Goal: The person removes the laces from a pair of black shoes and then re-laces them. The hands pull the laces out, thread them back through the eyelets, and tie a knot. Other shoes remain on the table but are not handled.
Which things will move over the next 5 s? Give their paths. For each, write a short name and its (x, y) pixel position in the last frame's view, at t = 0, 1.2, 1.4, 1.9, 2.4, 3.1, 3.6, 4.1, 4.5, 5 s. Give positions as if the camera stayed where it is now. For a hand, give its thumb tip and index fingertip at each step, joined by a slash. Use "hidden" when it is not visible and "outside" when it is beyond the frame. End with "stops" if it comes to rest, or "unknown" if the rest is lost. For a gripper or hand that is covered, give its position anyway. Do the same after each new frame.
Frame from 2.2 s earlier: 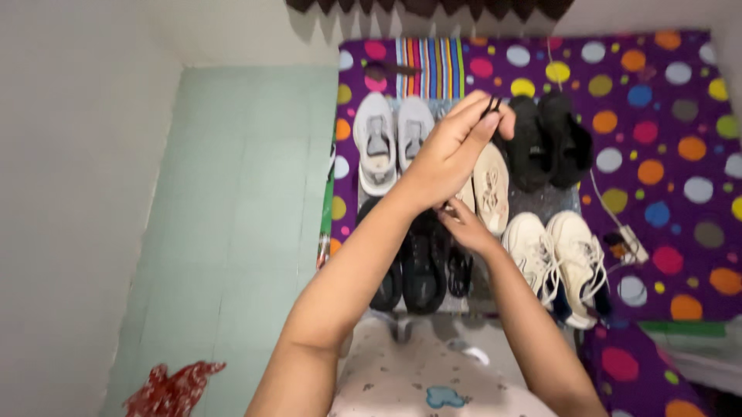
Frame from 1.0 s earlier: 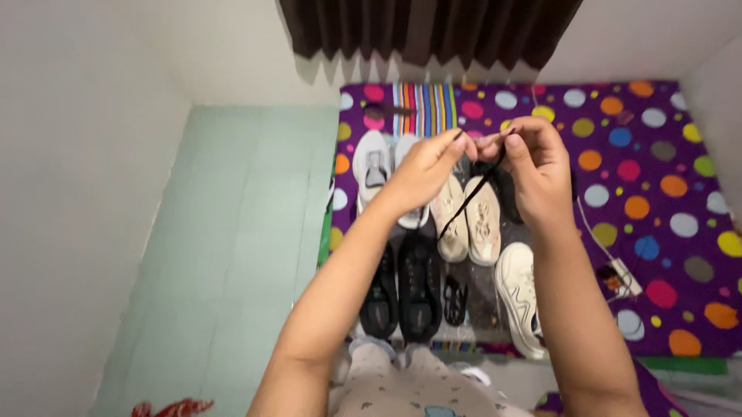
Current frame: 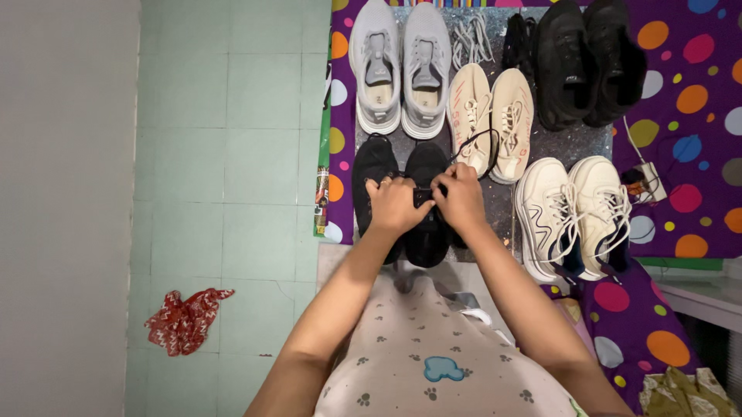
black shoelace: (473, 141) (468, 142) (469, 142) (469, 141) (459, 152) (313, 180) (285, 178) (377, 177) (399, 164) (405, 178)
left hand: (429, 205)/(411, 189) (416, 192)/(410, 187) (412, 187)/(410, 186) (402, 176)/(403, 175) (397, 184)/(391, 165) (265, 175)/(269, 176) (217, 176)/(223, 181) (340, 173)/(334, 167) (400, 169)/(396, 153) (406, 93)/(413, 100)
right hand: (435, 191)/(436, 185) (427, 190)/(430, 186) (426, 192)/(427, 186) (412, 185)/(414, 180) (393, 173)/(394, 165) (423, 213)/(423, 205) (421, 211)/(420, 203) (413, 170)/(409, 158) (415, 162)/(416, 156) (451, 137)/(453, 131)

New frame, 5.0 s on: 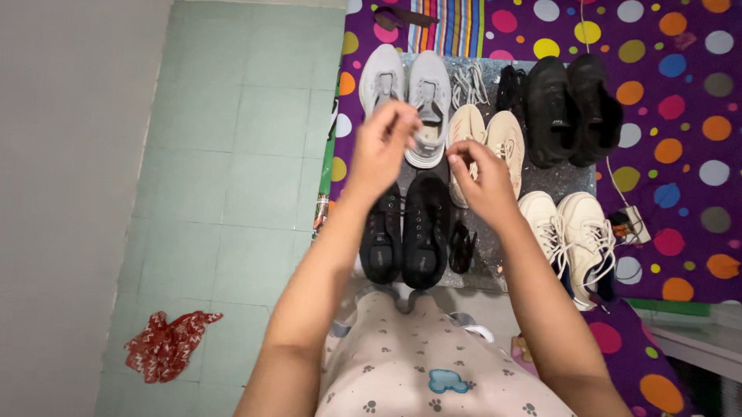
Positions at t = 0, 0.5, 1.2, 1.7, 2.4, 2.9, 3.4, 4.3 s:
black shoelace: (408, 191) (428, 116) (437, 200) (438, 206) (438, 208) (508, 212) (532, 235) (479, 225)
left hand: (412, 116)/(418, 122) outside (461, 163)/(456, 165) (431, 205)/(429, 204) (433, 210)/(432, 207) (430, 218)/(424, 188) (422, 218)/(420, 194) (430, 228)/(416, 213)
right hand: (451, 158)/(452, 153) (438, 201)/(441, 200) (428, 218)/(446, 211) (444, 212)/(444, 206) (443, 206)/(443, 206) (582, 214)/(580, 215) (660, 259)/(660, 257) (507, 194)/(500, 185)

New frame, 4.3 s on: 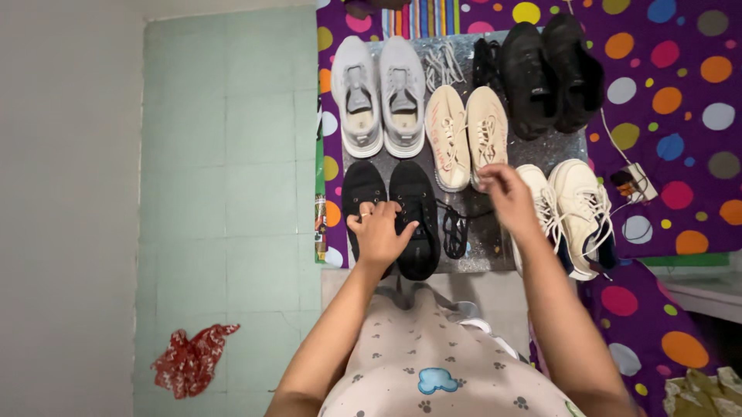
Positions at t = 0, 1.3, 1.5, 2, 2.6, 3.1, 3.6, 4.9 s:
black shoelace: (464, 214) (420, 207) (419, 204) (416, 209) (416, 209) (414, 210) (405, 211) (360, 196)
left hand: (414, 223)/(398, 211) (418, 227)/(422, 233) (423, 226)/(422, 235) (422, 228)/(422, 231) (424, 229)/(425, 232) (423, 230)/(423, 233) (427, 231)/(428, 229) (415, 216)/(435, 218)
right hand: (487, 180)/(480, 171) (429, 212)/(425, 209) (424, 218)/(419, 211) (418, 215)/(417, 210) (422, 214)/(420, 207) (419, 215)/(420, 214) (410, 223)/(409, 219) (307, 171)/(302, 169)

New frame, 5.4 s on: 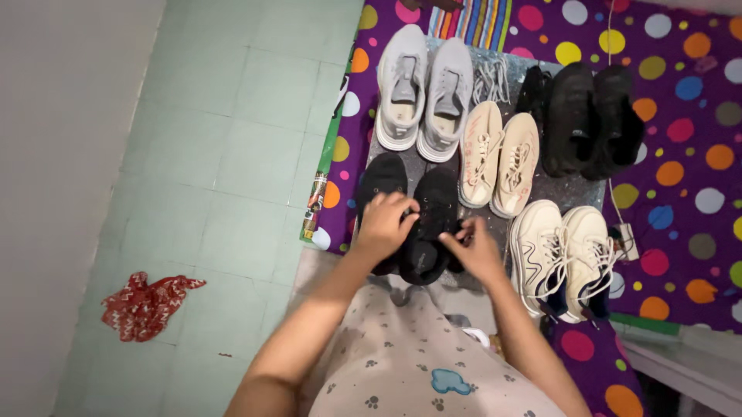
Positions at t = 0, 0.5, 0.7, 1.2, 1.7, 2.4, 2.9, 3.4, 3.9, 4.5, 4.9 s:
black shoelace: (424, 211) (435, 213) (436, 215) (422, 213) (402, 196) (426, 208) (440, 213) (446, 214) stops
left hand: (414, 219)/(412, 214) (422, 214)/(423, 212) (418, 230)/(421, 229) (408, 211)/(411, 202) (358, 156)/(358, 163) (421, 181)/(421, 172) (438, 220)/(436, 217) (440, 220)/(436, 221) (438, 228)/(436, 225) (440, 219)/(439, 220) (437, 218)/(439, 221)
right hand: (444, 238)/(465, 230) (449, 242)/(459, 233) (453, 244)/(461, 219) (453, 241)/(462, 216) (454, 240)/(455, 225) (443, 230)/(436, 242) (446, 234)/(442, 244) (445, 232)/(439, 242) (443, 232)/(437, 238) (443, 248)/(439, 251) (452, 223)/(451, 220)

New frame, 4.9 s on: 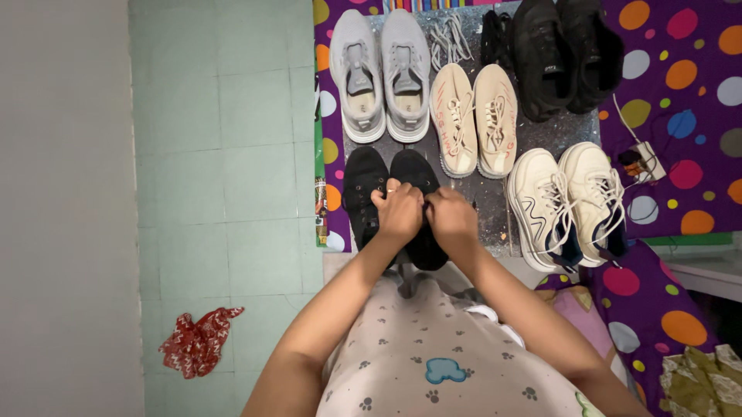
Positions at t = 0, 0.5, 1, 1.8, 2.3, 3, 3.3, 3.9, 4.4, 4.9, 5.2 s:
black shoelace: (427, 202) (427, 201) (448, 195) (557, 183) (538, 194) (498, 183) (426, 198) (475, 182) (498, 170) (444, 190) (446, 193)
black canvas shoe: (422, 210) (422, 212) (426, 211) (431, 208) (438, 205) (426, 209) stops
left hand: (418, 203)/(420, 205) (416, 205)/(421, 206) (435, 225)/(419, 193) (432, 227)/(414, 195) (441, 228)/(432, 199) (396, 211)/(394, 189) (415, 195)/(411, 193) (390, 175)/(378, 176) (428, 213)/(407, 200) (415, 208)/(408, 206) (410, 207)/(408, 204)
right hand: (429, 205)/(429, 203) (432, 209)/(432, 203) (462, 190)/(463, 188) (714, 157)/(705, 157) (659, 150)/(659, 146) (582, 130)/(608, 99) (437, 196)/(437, 163) (514, 119)/(500, 133) (578, 91)/(550, 98) (427, 203)/(428, 200) (422, 206)/(423, 204)

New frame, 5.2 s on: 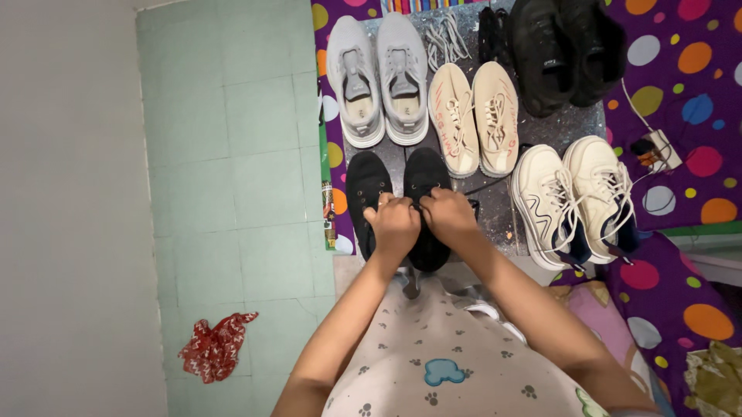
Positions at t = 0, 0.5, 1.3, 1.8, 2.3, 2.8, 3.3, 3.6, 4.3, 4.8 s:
black shoelace: (446, 193) (425, 200) (382, 202) (338, 205) (405, 203) (422, 206) (436, 205) (432, 204) (423, 205) (421, 209)
black canvas shoe: (427, 210) (428, 208) (416, 215) (410, 215) (405, 218) (409, 218) (407, 225) (407, 225) (407, 225) (417, 216)
left hand: (412, 210)/(410, 207) (416, 208)/(411, 207) (305, 198)/(307, 197) (245, 212)/(246, 212) (396, 207)/(393, 195) (420, 225)/(402, 204) (391, 210)/(387, 207) (444, 214)/(439, 186) (424, 183)/(434, 167) (411, 203)/(410, 200)
right hand: (423, 208)/(425, 206) (422, 205)/(422, 205) (432, 222)/(447, 201) (436, 221)/(446, 198) (442, 210)/(442, 195) (435, 215)/(441, 208) (458, 206)/(462, 206) (444, 193)/(450, 201) (421, 177)/(426, 180) (423, 224)/(438, 207)

